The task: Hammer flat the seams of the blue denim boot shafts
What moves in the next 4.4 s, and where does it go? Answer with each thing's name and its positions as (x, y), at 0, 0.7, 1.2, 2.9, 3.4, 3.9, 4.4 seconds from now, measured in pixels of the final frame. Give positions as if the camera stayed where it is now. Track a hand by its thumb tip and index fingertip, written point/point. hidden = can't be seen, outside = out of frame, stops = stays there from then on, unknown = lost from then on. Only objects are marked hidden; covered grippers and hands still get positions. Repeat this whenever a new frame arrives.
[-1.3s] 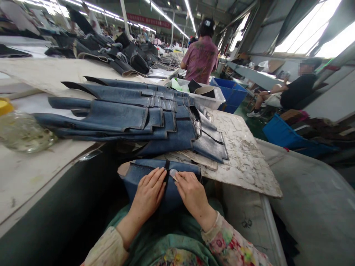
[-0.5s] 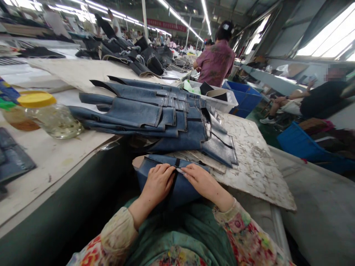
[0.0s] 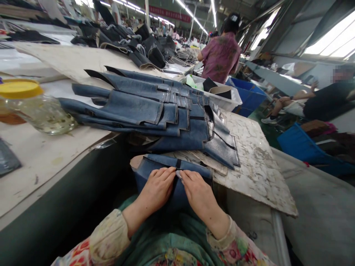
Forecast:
small pale rubbing tool: (179, 174) (179, 167) (171, 172) (190, 178) (191, 177) (191, 178) (190, 184)
left hand: (171, 181)/(177, 175) (172, 180)/(177, 174) (164, 178)/(170, 169) (176, 157)/(172, 159) (175, 151)/(174, 147) unknown
right hand: (185, 182)/(178, 173) (186, 173)/(178, 166) (177, 175)/(171, 169) (195, 186)/(190, 177) (195, 185)/(191, 175) (196, 185)/(191, 176) (194, 191)/(189, 181)

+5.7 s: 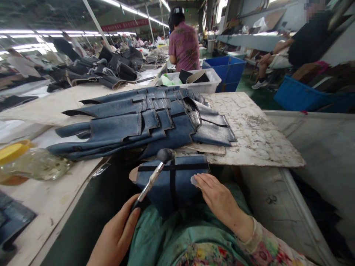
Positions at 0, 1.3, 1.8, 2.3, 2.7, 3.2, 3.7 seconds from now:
black-handled hammer: (146, 190) (146, 194) (121, 204) (47, 216) (44, 211) (47, 206) (47, 206)
small pale rubbing tool: (194, 181) (198, 185) (197, 186) (204, 175) (206, 172) (203, 170) (204, 168)
left hand: (141, 209)/(144, 196) (139, 214)/(143, 201) (108, 225)/(110, 211) (40, 233)/(38, 222) (57, 214)/(49, 201) unknown
right hand: (207, 189)/(193, 178) (212, 194)/(197, 180) (210, 194)/(198, 181) (209, 184)/(205, 174) (211, 179)/(207, 170) (206, 176)/(203, 168) (205, 174)/(203, 166)

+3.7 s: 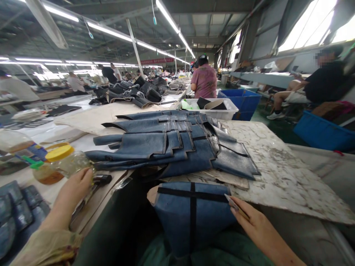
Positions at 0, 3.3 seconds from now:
small pale rubbing tool: (230, 200) (294, 219)
right hand: (233, 209)/(227, 198) (290, 212)/(291, 216)

